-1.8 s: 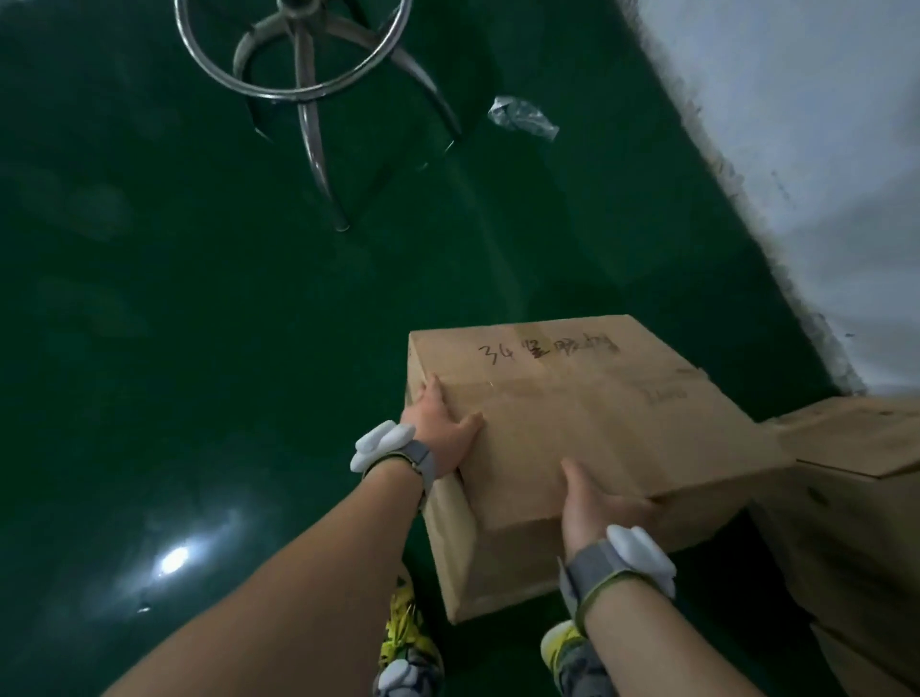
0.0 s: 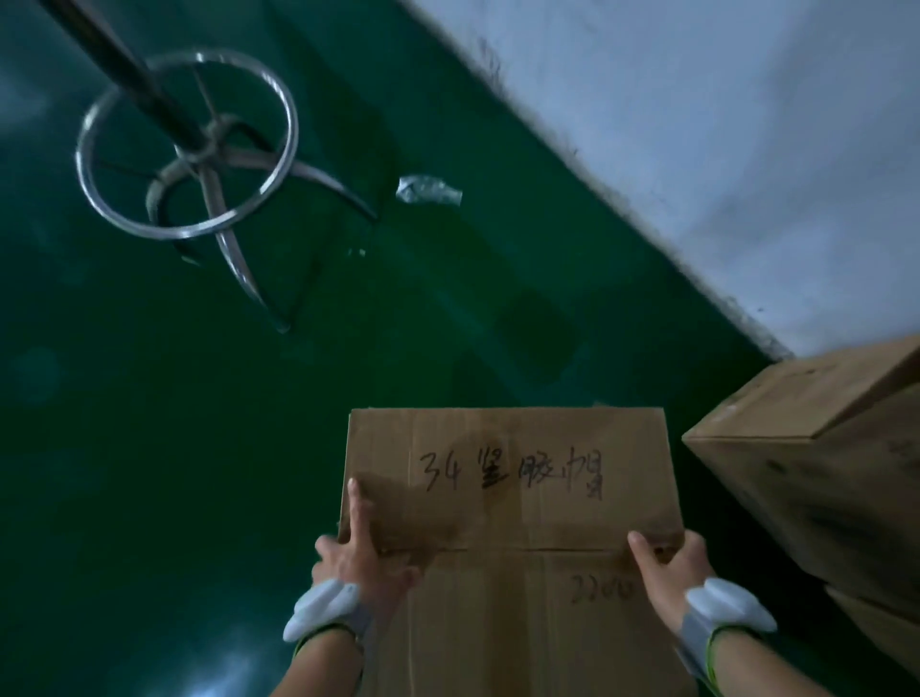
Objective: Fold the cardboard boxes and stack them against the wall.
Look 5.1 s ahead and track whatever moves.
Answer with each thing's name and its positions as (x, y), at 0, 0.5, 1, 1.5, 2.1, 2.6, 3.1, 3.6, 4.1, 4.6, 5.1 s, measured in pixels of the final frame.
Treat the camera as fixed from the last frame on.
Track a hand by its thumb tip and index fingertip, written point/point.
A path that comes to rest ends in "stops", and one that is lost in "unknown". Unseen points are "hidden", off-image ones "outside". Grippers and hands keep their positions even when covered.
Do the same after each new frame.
brown cardboard box with handwritten 34: (510, 553) (711, 511) outside outside outside outside outside outside stops
left hand: (420, 564)/(351, 472) (522, 483)/(456, 280) outside outside outside outside outside outside unknown
right hand: (633, 531)/(670, 541) outside outside outside outside outside outside outside unknown

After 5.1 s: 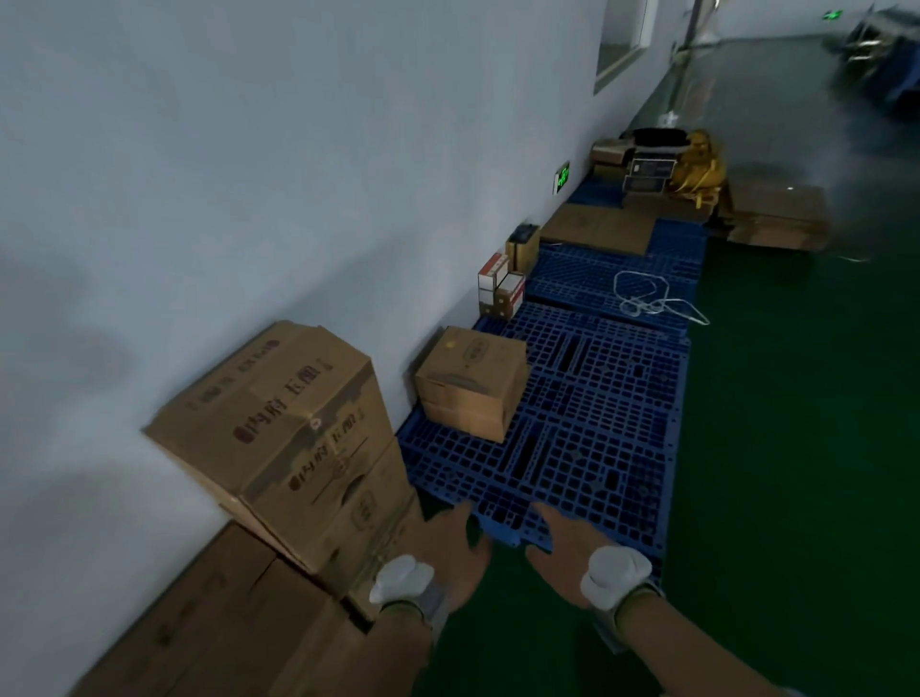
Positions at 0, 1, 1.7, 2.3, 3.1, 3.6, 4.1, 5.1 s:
printed liquor carton with white label: (473, 379) (473, 379) (477, 378) (510, 355) (503, 377) (506, 385) (505, 384) hidden
left hand: (487, 528)/(470, 498) (482, 326)/(474, 324) (455, 352)/(430, 354) (451, 354)/(451, 366) (472, 371)/(455, 333) (474, 375)/(468, 354) (480, 366)/(467, 348) unknown
right hand: (524, 547)/(539, 497) (496, 339)/(502, 332) (496, 369)/(519, 368) (544, 362)/(546, 363) (531, 358)/(551, 327) (528, 368)/(546, 370) (530, 367)/(545, 375) unknown

